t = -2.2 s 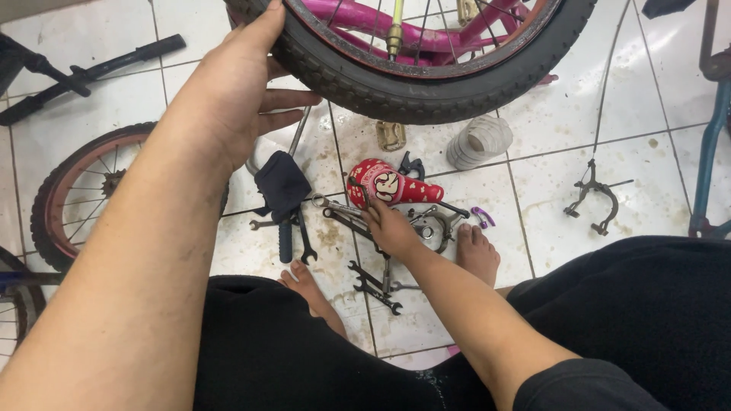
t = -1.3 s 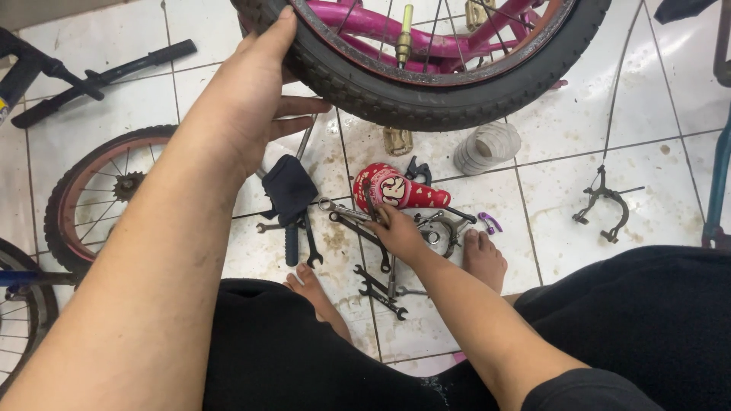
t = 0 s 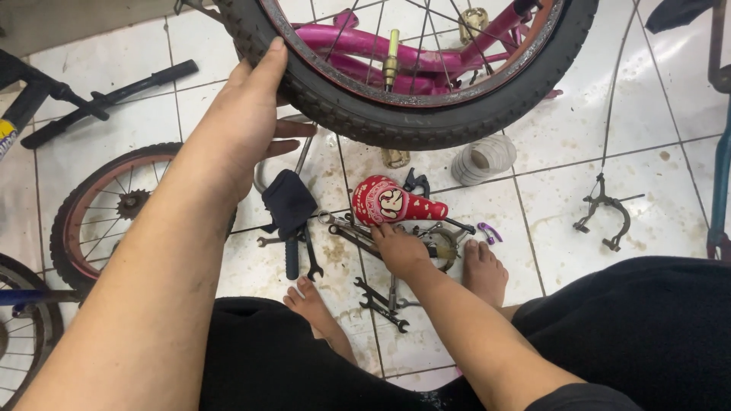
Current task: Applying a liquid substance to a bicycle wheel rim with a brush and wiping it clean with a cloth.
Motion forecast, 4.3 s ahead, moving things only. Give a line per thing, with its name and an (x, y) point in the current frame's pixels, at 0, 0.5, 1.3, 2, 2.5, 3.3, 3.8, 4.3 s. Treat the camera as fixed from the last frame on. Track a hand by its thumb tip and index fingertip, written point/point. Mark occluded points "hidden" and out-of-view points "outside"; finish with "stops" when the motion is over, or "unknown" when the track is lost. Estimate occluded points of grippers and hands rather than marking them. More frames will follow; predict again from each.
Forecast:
bicycle wheel with black tire, reddish rim and brass valve adapter: (411, 51) (417, 47) (418, 26) (425, 11) (426, 13) (416, 17) (416, 14) (418, 10)
dark open-ended wrench: (312, 257) (314, 257) (329, 253) (341, 256) (356, 242) (361, 225) stops
left hand: (271, 49)/(297, 60) (279, 49)/(298, 61) (289, 54)/(301, 63) (293, 60)/(304, 73) (306, 46)/(290, 75) (282, 51)/(299, 75) stops
right hand: (376, 248)/(377, 229) (325, 274)/(318, 262) (332, 260)/(344, 257) (344, 270)/(356, 268) (352, 241)/(351, 242) (360, 219)/(357, 219) stops

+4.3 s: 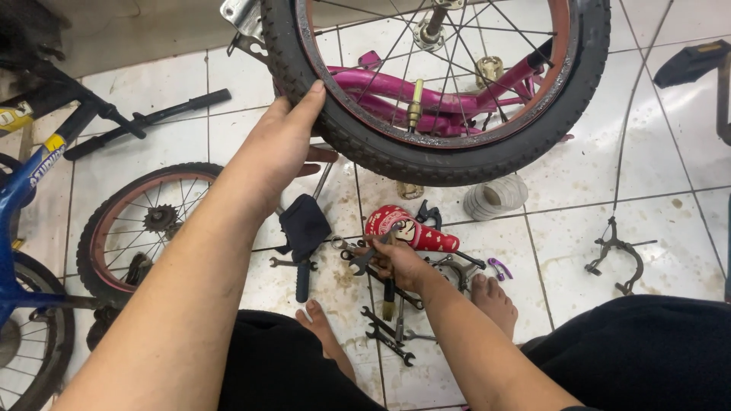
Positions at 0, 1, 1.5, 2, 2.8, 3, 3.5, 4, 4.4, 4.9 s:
bicycle wheel with black tire, reddish rim and brass valve adapter: (434, 59) (435, 37) (435, 42) (430, 46) (433, 50) (436, 45) (433, 31) (430, 54) stops
wooden-handled paintbrush: (388, 299) (388, 299) (388, 299) hidden hidden hidden hidden (572, 37) outside (480, 4)
left hand: (312, 89)/(323, 109) (322, 78)/(307, 104) (323, 80)/(308, 106) (321, 80)/(307, 106) (324, 83)/(309, 107) (326, 80)/(309, 104) (333, 75)/(300, 94) (339, 90)/(303, 106) (317, 73)/(299, 104) (302, 61)/(291, 86)
right hand: (375, 241)/(364, 240) (378, 232)/(369, 234) (376, 234)/(370, 230) (368, 243)/(374, 259) (373, 251)/(381, 255) (381, 253)/(382, 235) (340, 271)/(360, 265) outside/(555, 0) (509, 7)/(502, 17) (471, 3)/(472, 12)

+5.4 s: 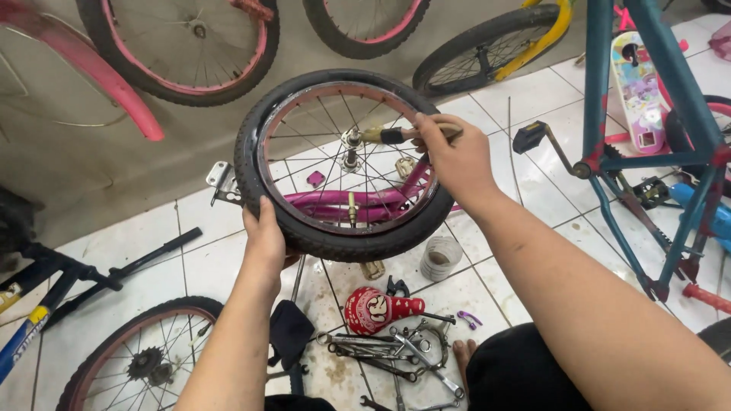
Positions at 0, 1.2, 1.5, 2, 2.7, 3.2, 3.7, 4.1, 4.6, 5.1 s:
bicycle wheel with black tire, reddish rim and brass valve adapter: (346, 164) (348, 164) (342, 163) (339, 158) (339, 159) (333, 153) (341, 161) (341, 169) (322, 174) (336, 162)
wooden-handled paintbrush: (405, 135) (408, 130) (447, 117) (527, 137) (453, 243) (451, 250) (443, 250) stops
left hand: (263, 188)/(251, 201) (266, 190)/(252, 205) (259, 188)/(246, 202) (253, 197)/(254, 197) (269, 190)/(236, 207) (267, 193)/(246, 193) (247, 190)/(256, 190) (258, 203)/(253, 186) (262, 203)/(254, 186) (268, 199)/(252, 181)
right hand: (417, 119)/(415, 122) (419, 107)/(411, 121) (459, 91)/(448, 112) (557, 95)/(543, 122) (448, 241)/(452, 240) (452, 252)/(455, 246) (396, 276)/(389, 266) (324, 314)/(313, 294) (283, 351)/(285, 325) (270, 347)/(276, 327)

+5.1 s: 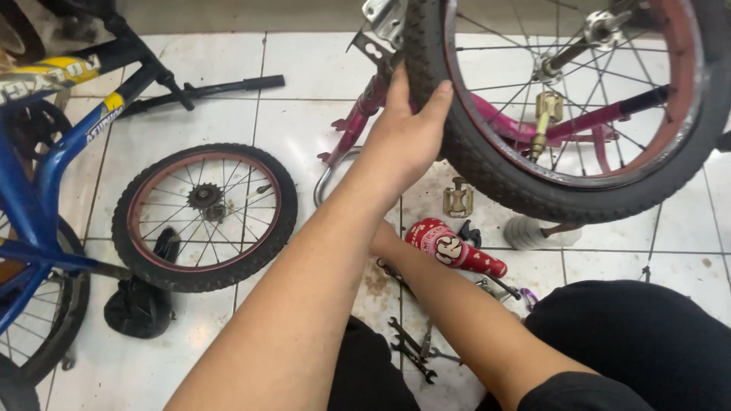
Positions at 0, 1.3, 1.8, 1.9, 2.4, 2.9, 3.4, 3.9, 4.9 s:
bicycle wheel with black tire, reddish rim and brass valve adapter: (560, 80) (549, 95) (553, 97) (557, 96) (554, 94) (553, 86) (556, 91) (553, 92) (554, 99)
dark navy cloth: hidden outside (579, 60) (572, 64) (567, 67) (603, 49) (558, 72) (557, 82) (562, 74)
left hand: (443, 90)/(416, 57) (433, 101)/(413, 107) (456, 87)/(401, 104) (468, 83)/(405, 100) (463, 90)/(399, 97) (442, 96)/(400, 96) (459, 84)/(399, 99) (460, 87)/(397, 102) (463, 87)/(401, 105)
right hand: (324, 244)/(332, 227) outside (569, 85)/(578, 39) (569, 84)/(603, 15) (564, 58)/(582, 40) (634, 36)/(636, 16) (556, 48)/(575, 29) (536, 80)/(576, 29) (542, 79)/(569, 36)

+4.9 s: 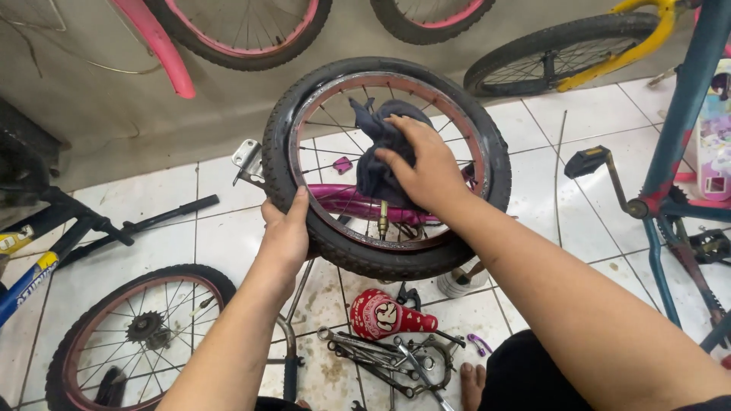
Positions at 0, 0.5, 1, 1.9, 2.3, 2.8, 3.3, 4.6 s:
dark navy cloth: (385, 148) (393, 149) (389, 151) (441, 101) (397, 133) (414, 105) (322, 201) (335, 219)
left hand: (305, 180)/(279, 198) (303, 184)/(279, 198) (305, 182)/(280, 198) (300, 182)/(278, 199) (298, 181)/(276, 197) (297, 178)/(277, 197) (285, 184)/(281, 196) (289, 179)/(275, 195)
right hand: (379, 153)/(387, 120) (402, 123)/(402, 114) (379, 159)/(390, 116) (479, 84)/(470, 88) (378, 163)/(392, 112) (421, 112)/(422, 89) (356, 239)/(324, 219) (351, 254)/(318, 226)

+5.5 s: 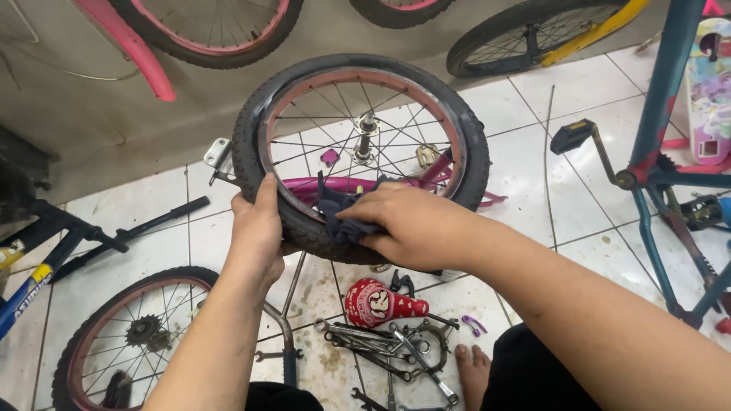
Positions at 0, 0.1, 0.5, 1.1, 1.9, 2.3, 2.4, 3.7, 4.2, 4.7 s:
bicycle wheel with black tire, reddish rim and brass valve adapter: (361, 156) (357, 155) (357, 159) (353, 162) (353, 164) (353, 165) (352, 163) (342, 166) stops
dark navy cloth: (347, 212) (349, 216) (386, 213) (395, 209) (398, 207) (425, 138) (429, 133) (438, 180) (423, 143) (423, 154)
left hand: (271, 172)/(253, 192) (276, 171)/(254, 190) (287, 174)/(241, 187) (280, 180)/(237, 186) (286, 180)/(242, 187) (288, 180)/(242, 189) (287, 181)/(242, 189) (280, 180)/(233, 188) (277, 191)/(244, 184) (280, 190)/(248, 184)
right hand: (365, 245)/(345, 218) (365, 251)/(354, 226) (406, 238)/(396, 214) (416, 231)/(405, 212) (440, 220)/(410, 210) (434, 131)/(438, 105) (428, 145)/(429, 121) (449, 180)/(436, 163) (449, 151)/(449, 137) (444, 156)/(437, 143)

